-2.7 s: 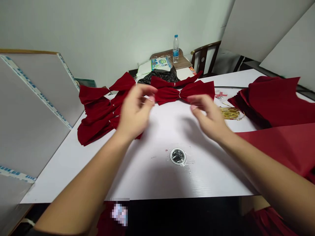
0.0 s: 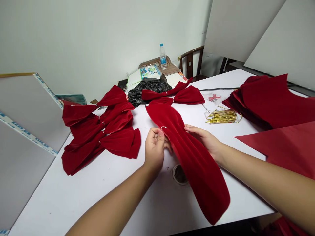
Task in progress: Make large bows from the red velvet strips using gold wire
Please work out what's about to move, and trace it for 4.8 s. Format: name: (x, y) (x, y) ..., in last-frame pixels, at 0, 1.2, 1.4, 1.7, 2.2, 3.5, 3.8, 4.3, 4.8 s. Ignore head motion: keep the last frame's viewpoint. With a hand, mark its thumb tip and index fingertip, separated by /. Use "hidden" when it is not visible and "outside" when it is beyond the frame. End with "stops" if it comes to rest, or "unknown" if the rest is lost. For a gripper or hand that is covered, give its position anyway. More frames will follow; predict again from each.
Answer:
red velvet bow strip: (183, 146) (175, 137) (175, 143) (175, 145) (175, 146) stops
gold wire tie: (164, 128) (155, 127) stops
left hand: (164, 129)/(163, 135) (168, 145)/(166, 144) (167, 154)/(166, 156) (169, 158)/(168, 160) (171, 163)/(169, 164) (169, 161)/(168, 163) (170, 161)/(170, 164) (169, 160)/(171, 161) (170, 161)/(170, 164)
right hand: (184, 129)/(181, 129) (176, 137)/(175, 137) (173, 153)/(175, 161) (181, 190)/(176, 184) (184, 156)/(186, 158) (184, 155)/(188, 158) (184, 156)/(186, 159) (185, 156)/(189, 159) (186, 157)/(192, 161)

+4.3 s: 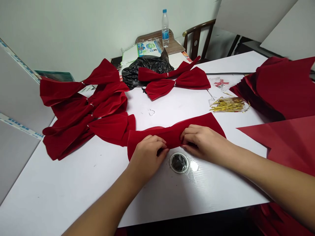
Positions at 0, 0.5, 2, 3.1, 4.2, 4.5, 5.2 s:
right hand: (183, 145)/(187, 148) (184, 146)/(190, 150) (183, 143)/(185, 145) (184, 143)/(187, 143) (182, 142)/(184, 142) stops

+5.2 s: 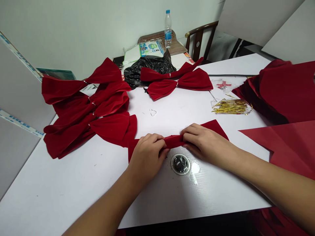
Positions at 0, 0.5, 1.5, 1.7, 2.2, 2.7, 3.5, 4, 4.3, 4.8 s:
red velvet bow strip: (174, 141) (174, 141) (174, 144) (175, 144) (169, 136) (159, 127) (165, 132) stops
left hand: (165, 148)/(165, 151) (165, 148)/(166, 151) (166, 147)/(169, 147) (172, 148)/(169, 147) (168, 138)/(167, 138) (161, 125)/(166, 124) (166, 131)/(162, 132) (167, 132)/(165, 128) (167, 133)/(166, 126) (168, 134)/(169, 131)
right hand: (184, 142)/(184, 144) (185, 142)/(184, 146) (187, 143)/(179, 143) (186, 144)/(179, 145) (197, 138)/(194, 116) (167, 135)/(160, 125) (167, 135)/(165, 131) (165, 136)/(169, 131) (164, 138)/(166, 129) (167, 130)/(171, 133)

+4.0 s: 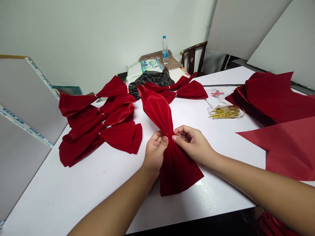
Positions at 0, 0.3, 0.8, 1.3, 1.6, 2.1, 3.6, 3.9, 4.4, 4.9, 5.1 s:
left hand: (171, 135)/(168, 133) (171, 136)/(170, 130) (172, 136)/(172, 135) (173, 138)/(173, 133) (173, 138)/(173, 134) (174, 138)/(173, 134) (172, 137)/(167, 136) (173, 137)/(167, 133) (170, 138)/(163, 140) (173, 138)/(167, 141) (174, 140)/(168, 140)
right hand: (170, 139)/(172, 135) (169, 141)/(170, 133) (171, 133)/(174, 136) (172, 137)/(172, 136) (174, 133)/(175, 138) (172, 137)/(175, 134) (172, 139)/(173, 134) (170, 145)/(173, 134) (171, 142)/(174, 134) (172, 144)/(178, 139) (173, 141)/(180, 137)

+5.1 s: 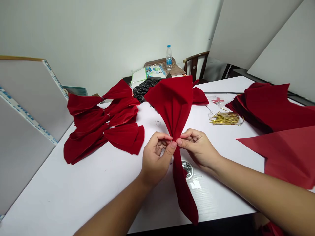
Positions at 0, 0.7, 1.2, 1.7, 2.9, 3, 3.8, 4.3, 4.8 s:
red velvet bow strip: (175, 141) (185, 129) (184, 128) (185, 128) (184, 130) (184, 130) (182, 134) (183, 138) (181, 136)
gold wire tie: (158, 123) (158, 123) (158, 123) (158, 123) (158, 123) (159, 123) (166, 122) (177, 129) (179, 133)
left hand: (176, 142)/(171, 142) (180, 131)/(183, 128) (179, 133)/(182, 131) (181, 133)/(181, 138) (178, 129)/(179, 132) (167, 123)/(169, 125) (165, 122)/(167, 128) (178, 129)/(175, 140) (180, 135)/(173, 144)
right hand: (175, 143)/(181, 139) (187, 128)/(181, 127) (186, 128)/(181, 126) (188, 128)/(183, 127) (185, 128)/(181, 133) (185, 128)/(181, 131) (182, 131)/(181, 132) (180, 136)/(189, 137) (178, 141)/(177, 129)

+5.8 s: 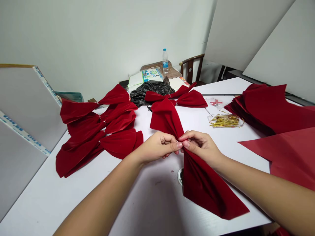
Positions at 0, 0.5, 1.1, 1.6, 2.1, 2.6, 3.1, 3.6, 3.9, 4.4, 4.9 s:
red velvet bow strip: (183, 144) (184, 139) (184, 143) (183, 144) (186, 138) (183, 139) (179, 145) (179, 146) (179, 147) (183, 152) (186, 138)
left hand: (187, 147)/(177, 154) (183, 142)/(177, 147) (183, 145)/(176, 152) (183, 146)/(174, 153) (183, 140)/(177, 146) (181, 139)/(177, 146) (182, 143)/(177, 146) (183, 144)/(178, 146) (179, 141)/(176, 143) (176, 138)/(172, 143) (179, 139)/(177, 135)
right hand: (182, 143)/(179, 142) (183, 138)/(181, 134) (182, 141)/(181, 140) (181, 142)/(180, 141) (185, 136)/(184, 124) (184, 137)/(177, 132) (181, 144)/(176, 140) (178, 147)/(175, 139) (176, 147)/(175, 139) (177, 146)/(176, 143) (180, 138)/(183, 136)

